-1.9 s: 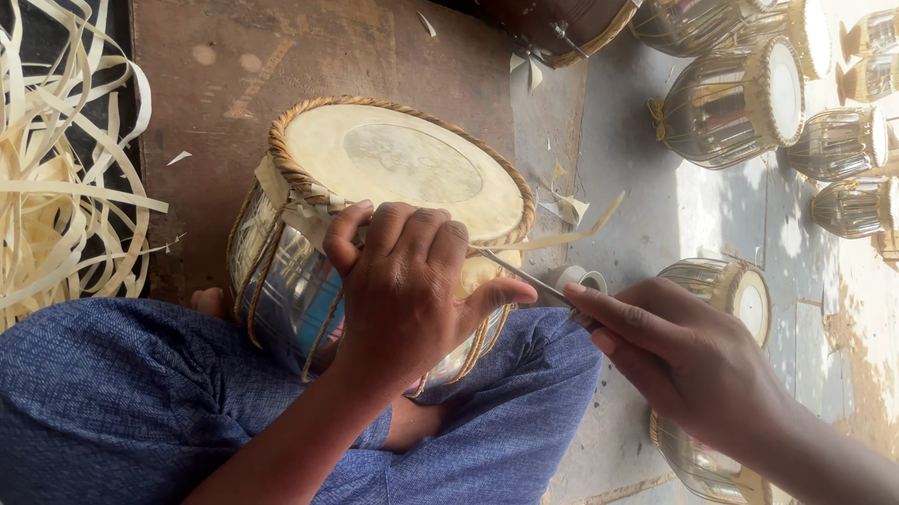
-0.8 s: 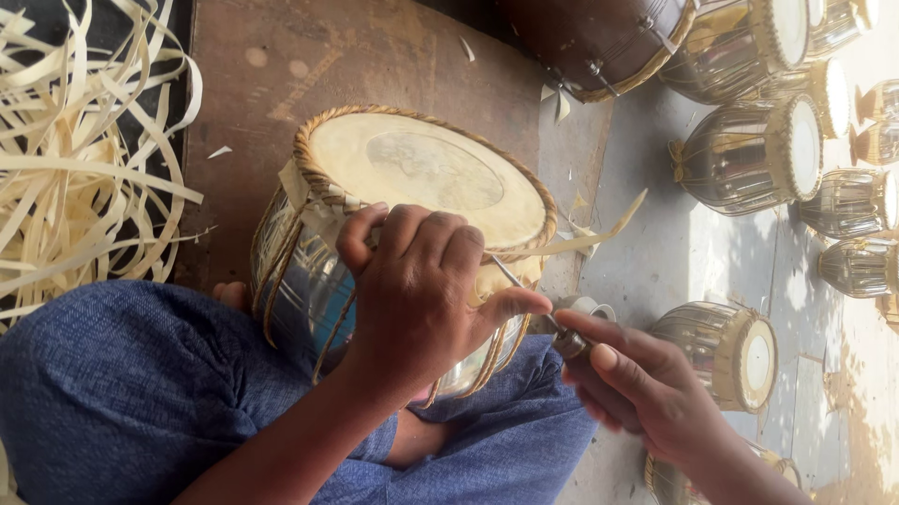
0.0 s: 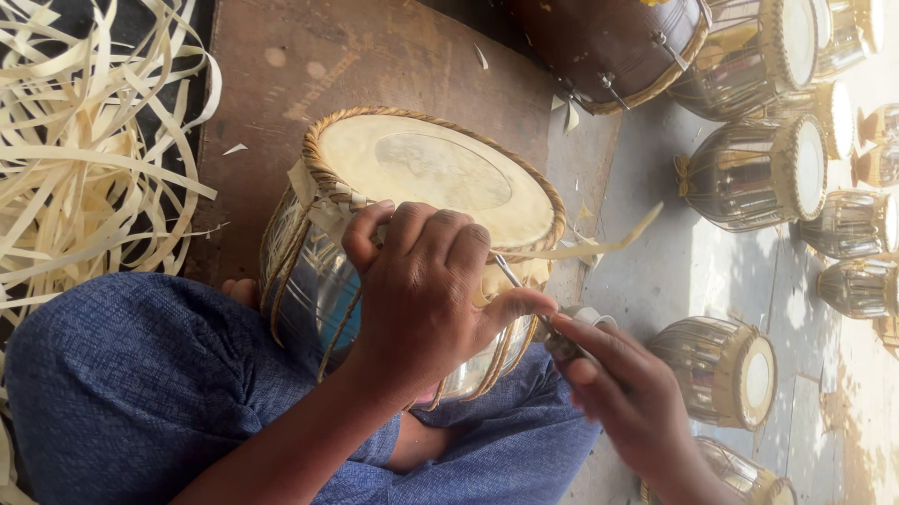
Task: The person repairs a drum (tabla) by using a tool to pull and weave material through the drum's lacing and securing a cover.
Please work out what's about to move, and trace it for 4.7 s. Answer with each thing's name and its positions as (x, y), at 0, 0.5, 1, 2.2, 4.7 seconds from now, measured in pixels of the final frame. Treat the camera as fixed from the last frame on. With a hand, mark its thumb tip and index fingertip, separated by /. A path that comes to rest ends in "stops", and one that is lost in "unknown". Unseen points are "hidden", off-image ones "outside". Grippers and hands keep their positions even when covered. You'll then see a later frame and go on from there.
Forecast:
tabla drum with braided rim: (414, 241) (413, 235) (412, 240) (463, 255) (519, 267)
wooden-handled awl: (559, 344) (563, 335) (540, 361) (469, 370) hidden
left hand: (558, 302)/(478, 254) (557, 299)/(474, 251) (555, 299)/(473, 249) (560, 362)/(506, 270) (463, 349)/(464, 334)
right hand: (580, 362)/(568, 320) (566, 367)/(558, 320) (569, 372)/(546, 328) (464, 421)/(490, 353) (529, 428)/(550, 398)

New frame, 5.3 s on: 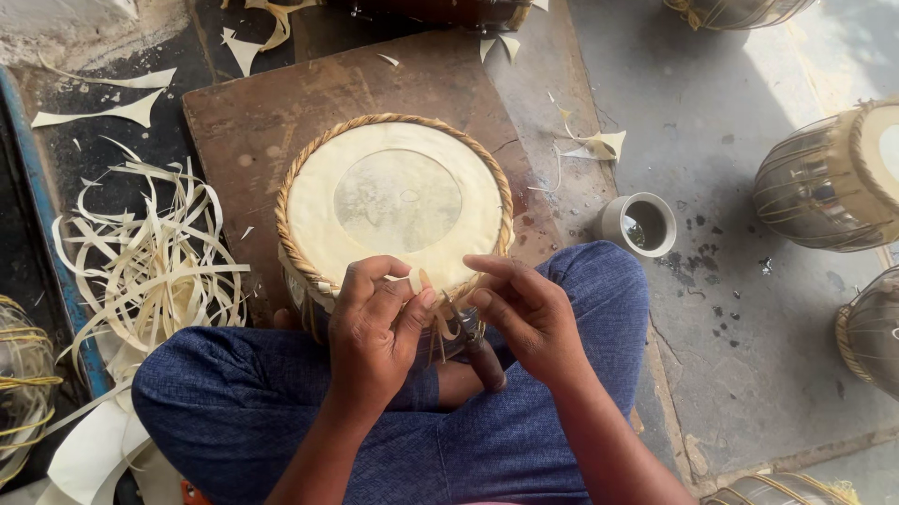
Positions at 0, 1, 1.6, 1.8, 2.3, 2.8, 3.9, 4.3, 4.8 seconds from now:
tabla drum with braided rim: (396, 224) (395, 230) (394, 233) (393, 235) (395, 216) (385, 238) (375, 235) (388, 225) (390, 224)
wooden-handled awl: (479, 353) (479, 353) (479, 353) (470, 354) (449, 405) (443, 426) (433, 396) stops
rawhide lacing strip: (438, 302) (437, 297) (437, 300) (436, 309) (394, 178) (396, 237) (447, 308) (446, 297) (438, 304)
left hand: (432, 292)/(416, 294) (441, 292)/(426, 296) (447, 318)/(441, 305) (441, 311)/(445, 293) (390, 174)/(389, 170) (394, 262)/(399, 235) (424, 289)/(416, 250) (430, 293)/(423, 267) (428, 294)/(420, 269)
right hand: (478, 298)/(471, 264) (457, 300)/(450, 278) (471, 301)/(481, 294) (458, 370)/(469, 346) (465, 425)/(462, 391) (452, 397)/(445, 387) (471, 337)/(486, 329) (476, 302)/(486, 309) (448, 338)/(469, 319)

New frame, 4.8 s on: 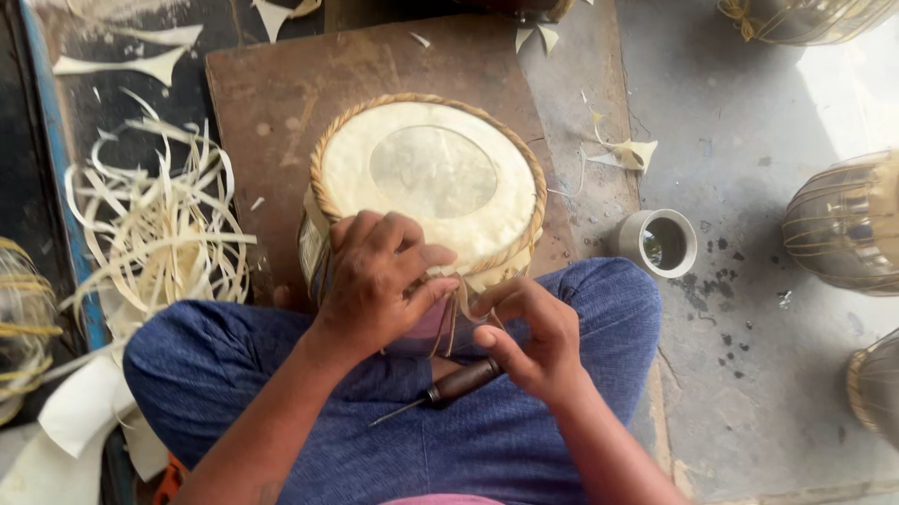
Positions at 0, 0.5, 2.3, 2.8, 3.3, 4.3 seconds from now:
tabla drum with braided rim: (424, 213) (425, 211) hidden (387, 239) (402, 232) (393, 232)
wooden-handled awl: (447, 389) (447, 389) (742, 231) (695, 259) (710, 262) (368, 244)
rawhide lacing strip: (466, 299) (463, 306) hidden hidden (421, 380) (421, 380)
right hand: (469, 334)/(493, 318) (470, 329)/(478, 329) (739, 243)/(783, 227) (682, 264)/(718, 237) (702, 196)/(743, 171) (436, 208)/(416, 203)

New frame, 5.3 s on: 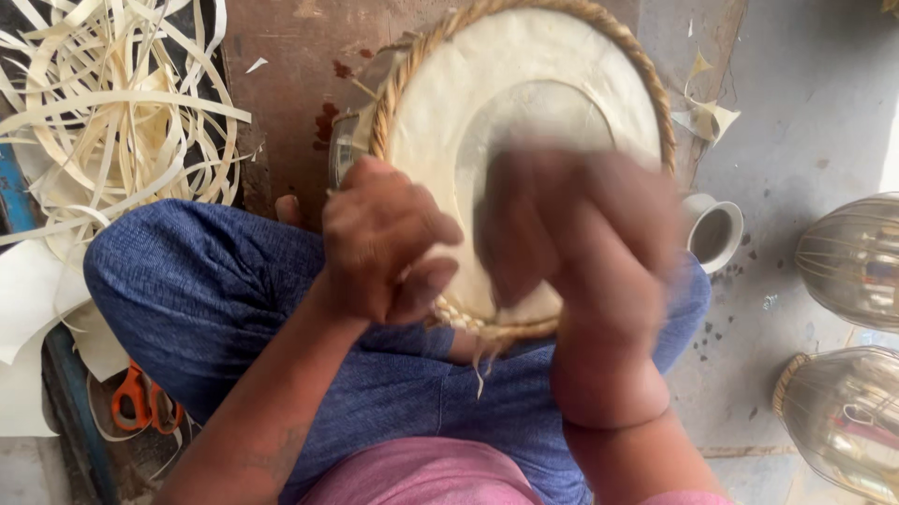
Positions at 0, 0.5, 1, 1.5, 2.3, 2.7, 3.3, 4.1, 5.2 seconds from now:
tabla drum with braided rim: (508, 168) (515, 166) (532, 171) (532, 171) (532, 171) (532, 171) (532, 171) (532, 171) (532, 125)
wooden-handled awl: (513, 260) (603, 338) (579, 347) (590, 381) (599, 391) (579, 367) (564, 334) (549, 300) (588, 324)
rawhide lacing strip: (482, 362) (482, 362) (482, 362) (486, 354) (462, 336) (463, 330) (465, 327) (465, 328) (521, 385)
left hand: (449, 261)/(454, 243) (487, 252)/(467, 240) (465, 379)/(447, 364) (451, 340)/(456, 335) (456, 327)/(434, 311) (453, 316)/(439, 310) (453, 316)/(432, 302) (472, 316)/(444, 298) (672, 20)/outside
right hand: (538, 159)/(502, 178) (766, 248)/(756, 214) (667, 194)/(620, 209) (673, 239)/(626, 246) (704, 250)/(645, 255) (714, 204)/(653, 231) (730, 175)/(653, 199) (726, 154)/(649, 165) (719, 219)/(686, 139)

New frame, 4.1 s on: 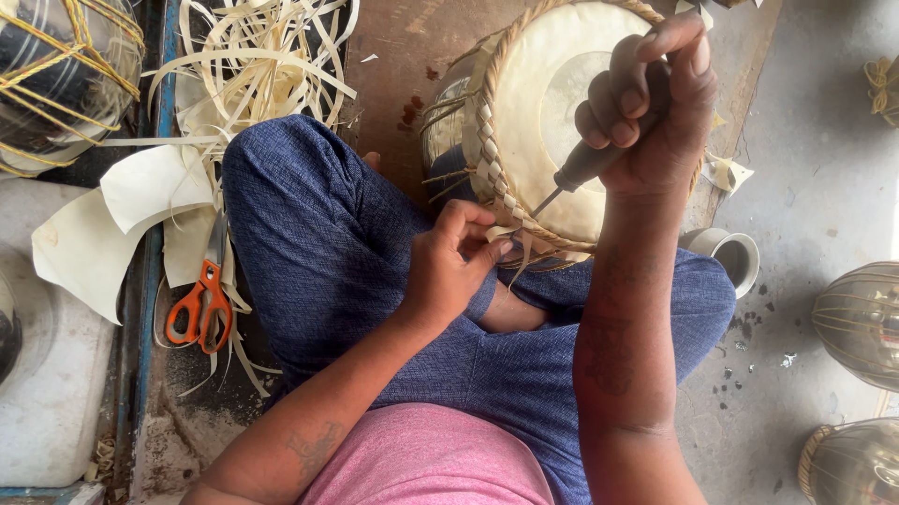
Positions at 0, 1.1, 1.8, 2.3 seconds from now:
tabla drum with braided rim: (559, 133) (562, 139) (554, 157) (581, 133)
wooden-handled awl: (583, 163) (613, 165) (579, 369) (557, 326)
rawhide lacing strip: (506, 233) (553, 255) stops
left hand: (509, 241)/(489, 218) (673, 40)/outside (679, 70)/(666, 6) (532, 248)/(529, 210)
right hand: (706, 54)/(656, 69) (702, 83)/(680, 49) (579, 419)/(542, 358) (577, 253)/(599, 223)

